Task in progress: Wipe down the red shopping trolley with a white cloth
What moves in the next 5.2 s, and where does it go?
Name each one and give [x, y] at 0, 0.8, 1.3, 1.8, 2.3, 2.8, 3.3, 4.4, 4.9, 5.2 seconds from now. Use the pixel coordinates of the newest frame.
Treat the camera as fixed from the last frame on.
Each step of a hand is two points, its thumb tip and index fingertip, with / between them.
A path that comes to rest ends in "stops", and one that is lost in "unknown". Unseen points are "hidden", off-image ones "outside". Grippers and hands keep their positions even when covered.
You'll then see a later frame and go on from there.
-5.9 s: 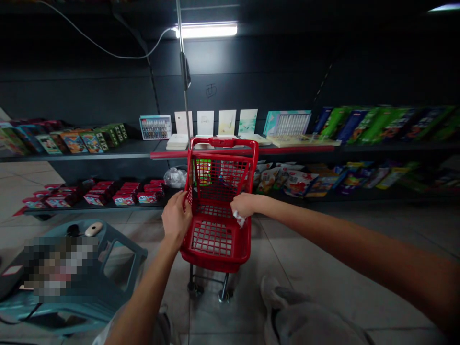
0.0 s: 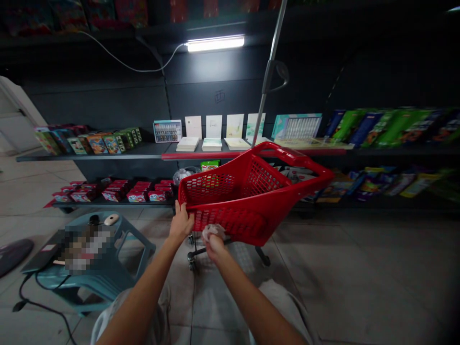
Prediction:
red shopping trolley: [237, 201] [238, 198] [239, 193] [239, 195] [239, 194] [241, 191] [241, 191] [240, 195] stops
white cloth: [213, 232] [278, 204] [241, 199] [245, 200] [243, 200] [245, 199] [239, 200] [297, 198] [294, 200] [293, 200]
left hand: [192, 213]/[187, 204] [191, 214]/[187, 208] [191, 210]/[184, 194] [212, 218]/[211, 201] [216, 217]/[218, 198] [222, 221]/[228, 204] [220, 218]/[223, 199] [209, 214]/[211, 202] [208, 213]/[208, 200] [208, 212]/[208, 194]
right hand: [207, 231]/[210, 229] [272, 211]/[274, 200] [239, 210]/[228, 196] [242, 218]/[237, 194] [240, 204]/[234, 195] [226, 202]/[219, 198] [231, 203]/[225, 196] [290, 210]/[294, 195] unknown

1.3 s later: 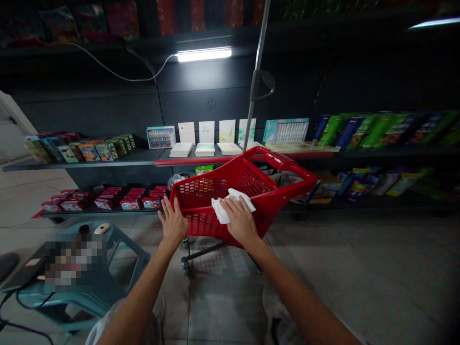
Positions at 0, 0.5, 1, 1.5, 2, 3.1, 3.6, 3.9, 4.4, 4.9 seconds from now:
red shopping trolley: [230, 199] [231, 201] [230, 200] [232, 197] [232, 197] [231, 201] [230, 200] [228, 199] [226, 196] [218, 196]
white cloth: [231, 205] [236, 206] [234, 206] [235, 205] [230, 206] [286, 203] [284, 204] [282, 205] [279, 207] [265, 203]
left hand: [183, 217]/[176, 201] [204, 225]/[203, 208] [208, 224]/[210, 204] [214, 228]/[219, 210] [212, 224]/[214, 206] [202, 221]/[203, 209] [200, 220]/[200, 207] [201, 219]/[200, 200] [219, 220]/[222, 198] [224, 223]/[226, 200]
right hand: [230, 216]/[220, 202] [234, 224]/[227, 200] [230, 210]/[225, 202] [217, 209]/[211, 204] [221, 210]/[216, 202] [280, 214]/[283, 200] unknown

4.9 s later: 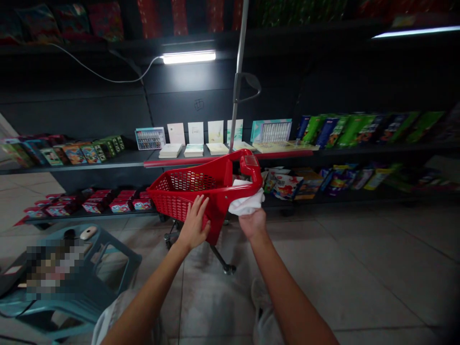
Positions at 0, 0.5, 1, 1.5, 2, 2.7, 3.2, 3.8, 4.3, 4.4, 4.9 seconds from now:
red shopping trolley: [201, 195] [193, 196] [183, 200] [175, 203] [164, 206] [179, 210] [185, 213] [190, 213] [194, 214] stops
white cloth: [246, 200] [227, 209] [250, 199] [205, 205] [212, 190] [229, 183] [245, 190] [270, 173] [249, 172] [246, 173] [246, 186]
left hand: [208, 221]/[209, 198] [213, 220]/[208, 198] [204, 221]/[199, 202] [189, 202]/[191, 213] [164, 212]/[168, 226] [151, 222]/[151, 233] [135, 226]/[135, 237] [134, 222]/[134, 234] [128, 210]/[129, 223] [124, 207]/[129, 218] [181, 241]/[193, 230]
right hand: [253, 197]/[244, 189] [230, 207]/[229, 204] [252, 205]/[250, 201] [212, 217]/[202, 201] [219, 202]/[211, 189] [234, 193]/[229, 182] [249, 196]/[245, 184] [275, 182]/[275, 172] [253, 174]/[250, 167] [249, 174]/[247, 167] [245, 196]/[245, 187]

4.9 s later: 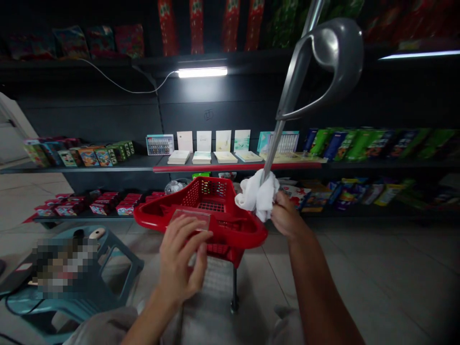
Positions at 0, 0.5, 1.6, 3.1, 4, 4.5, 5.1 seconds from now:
red shopping trolley: [207, 216] [192, 216] [197, 211] [199, 211] [201, 211] stops
white cloth: [258, 195] [233, 202] [203, 218] [228, 212] [219, 211] [231, 211] [253, 205]
left hand: [198, 244]/[209, 234] [215, 241]/[218, 243] [198, 239]/[204, 228] [171, 216]/[175, 202] [172, 217]/[176, 204] [170, 218]/[178, 204] [160, 213]/[136, 202]
right hand: [257, 204]/[257, 195] [236, 210]/[239, 208] [214, 225]/[203, 213] [236, 217]/[230, 208] [228, 215]/[222, 208] [241, 216]/[232, 206] [258, 210]/[257, 200]

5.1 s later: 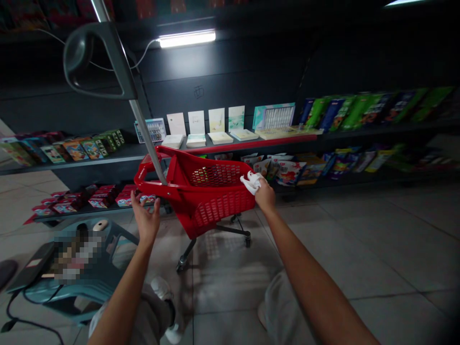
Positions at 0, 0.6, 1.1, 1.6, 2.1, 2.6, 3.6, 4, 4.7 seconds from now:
red shopping trolley: [205, 194] [206, 189] [204, 187] [202, 185] [200, 190] [201, 189] [204, 184] [205, 190] [204, 191]
white cloth: [252, 182] [241, 197] [197, 198] [186, 221] [249, 190] [218, 209] [234, 187] [241, 177] [216, 184]
left hand: [160, 199]/[134, 190] [179, 195]/[179, 196] [178, 197]/[179, 200] [175, 196]/[176, 195] [180, 198]/[174, 194] [185, 202]/[174, 196] [190, 205]/[173, 194] [191, 208]/[172, 196] [185, 211]/[169, 198]
right hand: [258, 186]/[255, 177] [237, 200]/[238, 194] [197, 212]/[192, 208] [196, 226]/[192, 226] [237, 188]/[242, 187] [216, 209]/[217, 208] unknown

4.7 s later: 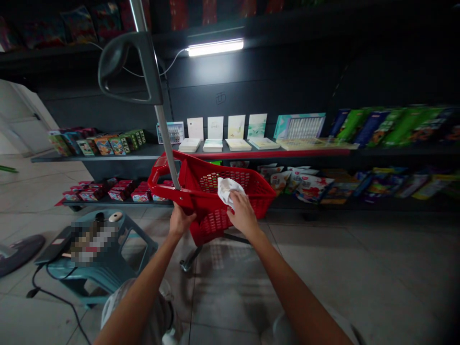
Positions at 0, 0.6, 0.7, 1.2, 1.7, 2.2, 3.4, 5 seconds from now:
white cloth: [229, 191] [243, 193] [248, 193] [263, 198] [263, 210] [257, 217] [270, 208] [271, 204]
left hand: [195, 214]/[181, 199] [191, 213]/[176, 197] [189, 212]/[174, 197] [184, 209]/[172, 200] [189, 214]/[181, 223] [223, 230]/[225, 206] [217, 221]/[217, 206] [213, 222]/[213, 206]
right hand: [231, 208]/[227, 194] [246, 209]/[242, 195] [252, 210]/[247, 196] [267, 216]/[262, 202] [269, 223]/[263, 207] [264, 230]/[253, 215] [288, 227]/[270, 209] [271, 219]/[263, 205]

